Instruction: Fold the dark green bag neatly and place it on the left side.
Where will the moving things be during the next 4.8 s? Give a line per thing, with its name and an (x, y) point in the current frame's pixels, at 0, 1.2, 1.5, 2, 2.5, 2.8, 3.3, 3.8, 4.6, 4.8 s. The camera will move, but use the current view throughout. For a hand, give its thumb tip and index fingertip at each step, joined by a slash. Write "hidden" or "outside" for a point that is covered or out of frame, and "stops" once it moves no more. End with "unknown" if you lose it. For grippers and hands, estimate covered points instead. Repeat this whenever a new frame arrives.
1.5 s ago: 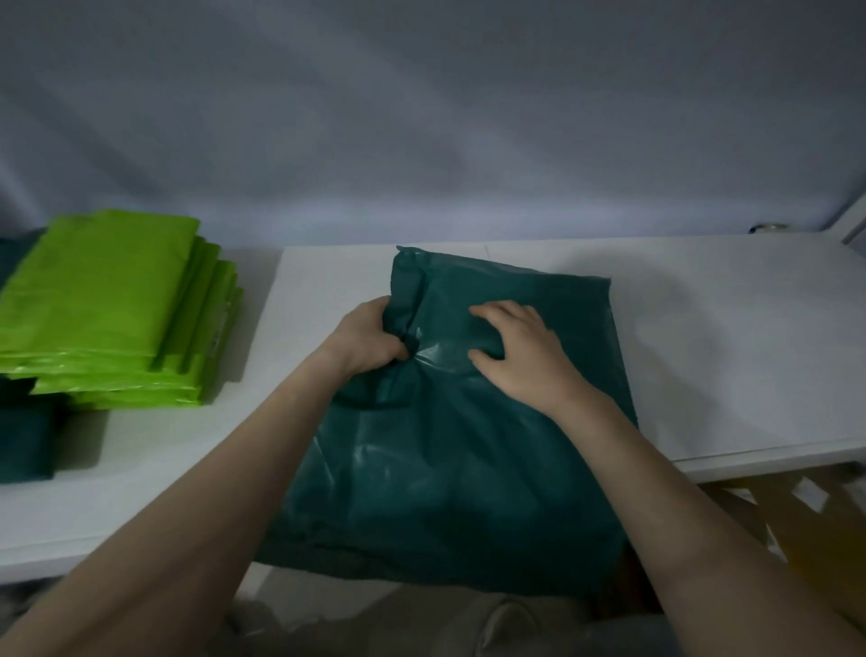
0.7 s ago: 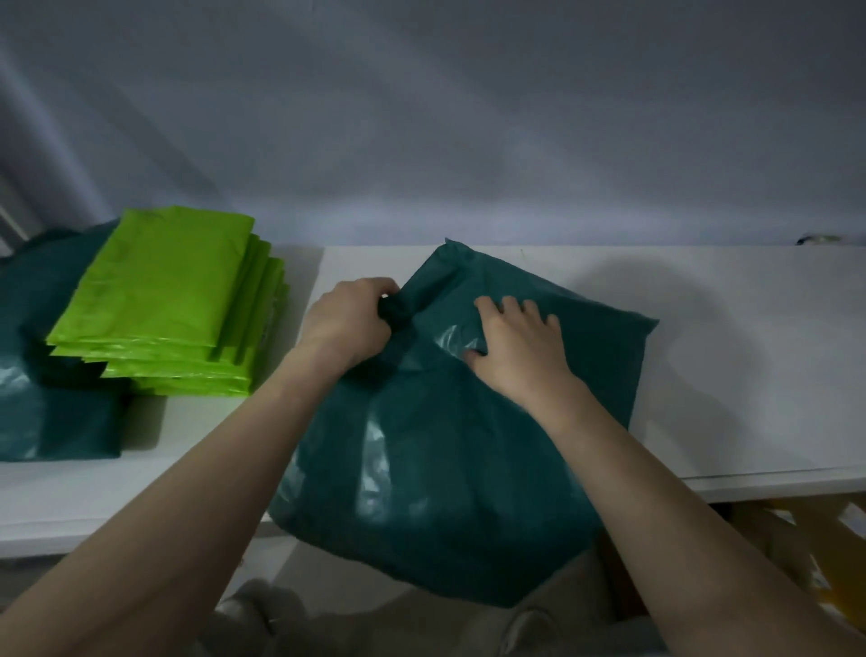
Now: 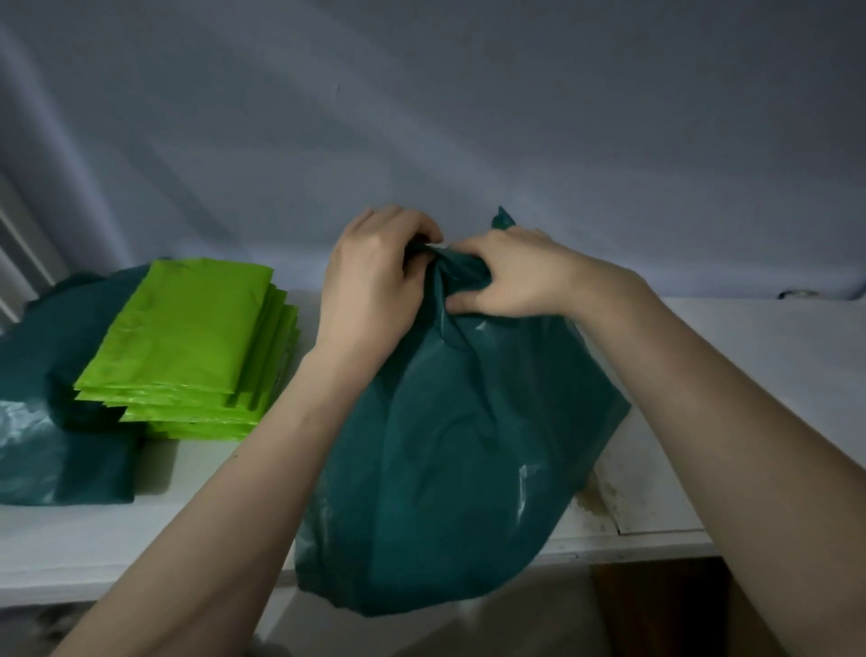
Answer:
dark green plastic mailer bag: (447, 427) (463, 335) (465, 352) (479, 312) (471, 416) (464, 427) (461, 420) (446, 414) (442, 415) (446, 425)
left hand: (413, 256)/(429, 241) (316, 204)/(344, 254) (349, 209)/(354, 213) (355, 199)/(327, 157) (387, 313)/(368, 278) (416, 366)/(404, 344) (415, 366)/(399, 350) (431, 389)/(424, 370) (398, 380)/(385, 363) (404, 379)/(382, 385)
right hand: (438, 299)/(440, 275) (574, 252)/(580, 251) (574, 253)/(578, 252) (632, 244)/(609, 249) (569, 332)/(560, 329) (548, 360)/(540, 361) (536, 360)/(547, 341) (451, 403)/(462, 375) (494, 397)/(497, 374) (497, 385)/(499, 395)

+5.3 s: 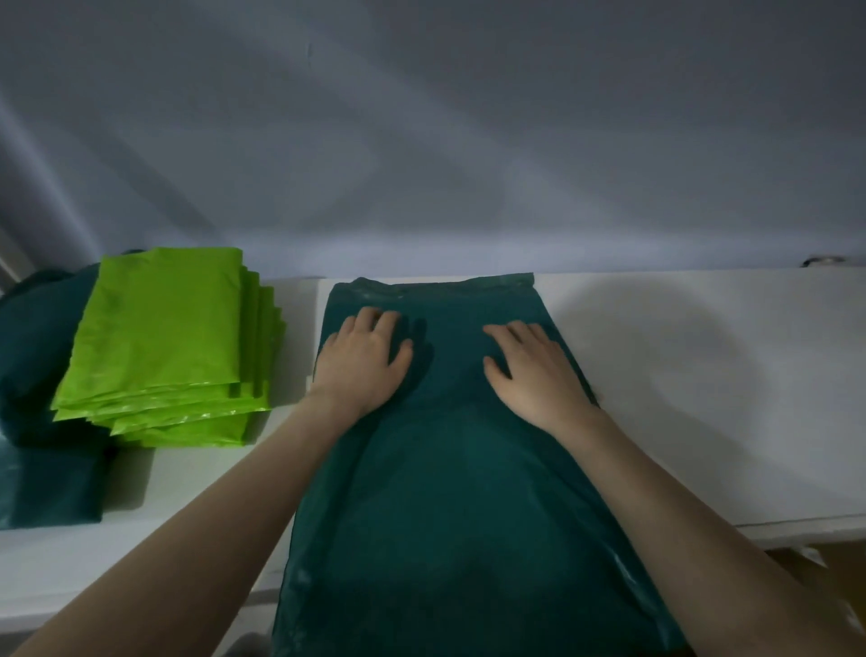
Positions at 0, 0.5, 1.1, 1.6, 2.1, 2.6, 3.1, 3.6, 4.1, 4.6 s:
dark green plastic mailer bag: (453, 447) (445, 418) (445, 416) (447, 417) (447, 415) (452, 416) (461, 432) (464, 440) (471, 373) (473, 377)
left hand: (408, 336)/(394, 310) (426, 319)/(415, 292) (417, 311)/(407, 285) (423, 307)/(419, 283) (426, 311)/(411, 273) (380, 301)/(369, 272) (355, 339)/(328, 315) (340, 349)/(341, 347) (348, 293)/(340, 291) (299, 283)/(350, 290)
right hand: (487, 353)/(486, 322) (429, 310)/(435, 284) (429, 319)/(433, 294) (428, 319)/(435, 291) (433, 315)/(468, 284) (477, 311)/(498, 270) (538, 348)/(561, 317) (570, 363)/(576, 367) (590, 326)/(582, 323) (605, 304)/(581, 316)

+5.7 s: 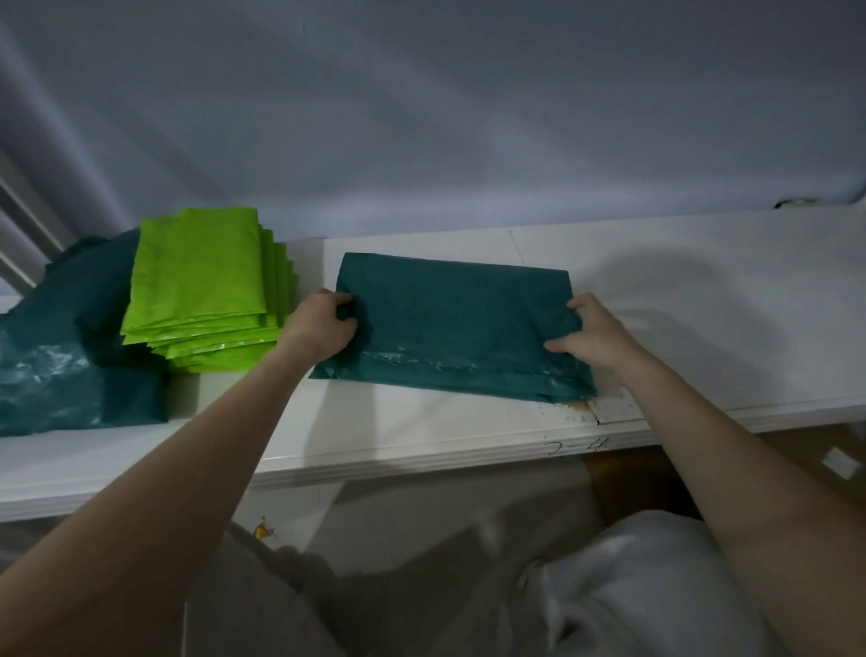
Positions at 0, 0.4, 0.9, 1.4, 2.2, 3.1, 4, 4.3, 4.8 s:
dark green plastic mailer bag: (455, 325) (453, 324) (447, 330) (448, 334) (455, 333) (459, 317) (460, 304) stops
left hand: (351, 318)/(349, 292) (358, 340)/(338, 303) (433, 263)/(433, 249) (441, 273)/(433, 272) (412, 270)/(373, 259) (381, 322)/(375, 292) (386, 394)/(378, 350) (397, 385)/(393, 353) (411, 380)/(396, 339)
right hand: (544, 344)/(561, 305) (538, 355)/(552, 310) (456, 263)/(461, 254) (449, 274)/(452, 286) (482, 278)/(523, 257) (382, 332)/(393, 319) (392, 386)/(384, 345) (403, 385)/(396, 345) (460, 375)/(458, 337)

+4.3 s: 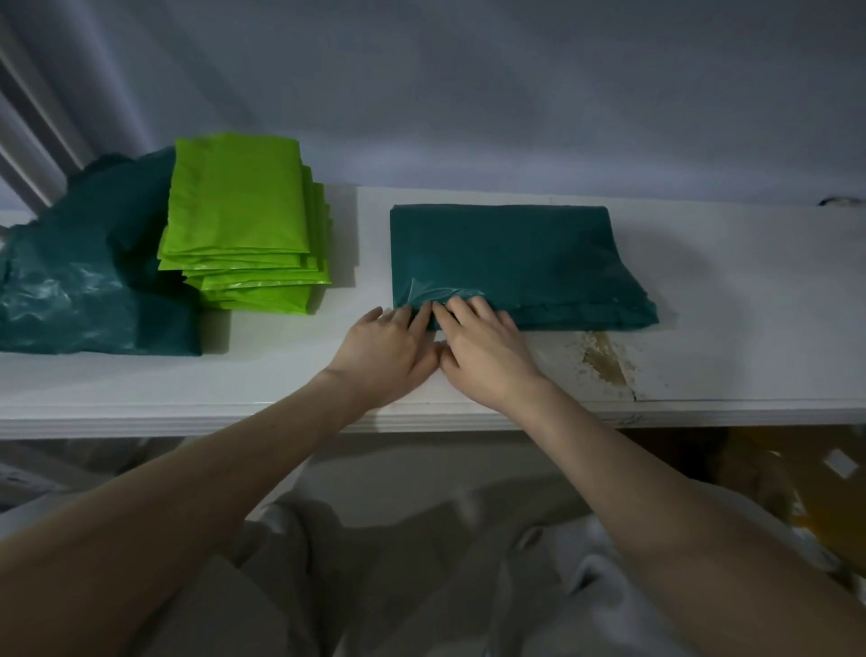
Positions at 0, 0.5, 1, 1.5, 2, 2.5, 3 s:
dark green plastic mailer bag: (511, 265) (512, 265) (511, 262) (504, 257) (500, 256) (514, 248) (479, 281)
left hand: (441, 342)/(430, 310) (453, 338)/(437, 295) (492, 322)/(471, 301) (535, 325)/(534, 284) (560, 318)/(550, 280) (535, 321)/(509, 298) (465, 286)/(443, 276)
right hand: (443, 342)/(436, 301) (501, 339)/(500, 300) (518, 341)/(524, 301) (536, 330)/(536, 297) (595, 325)/(599, 311) (552, 296)/(558, 257) (495, 286)/(492, 259)

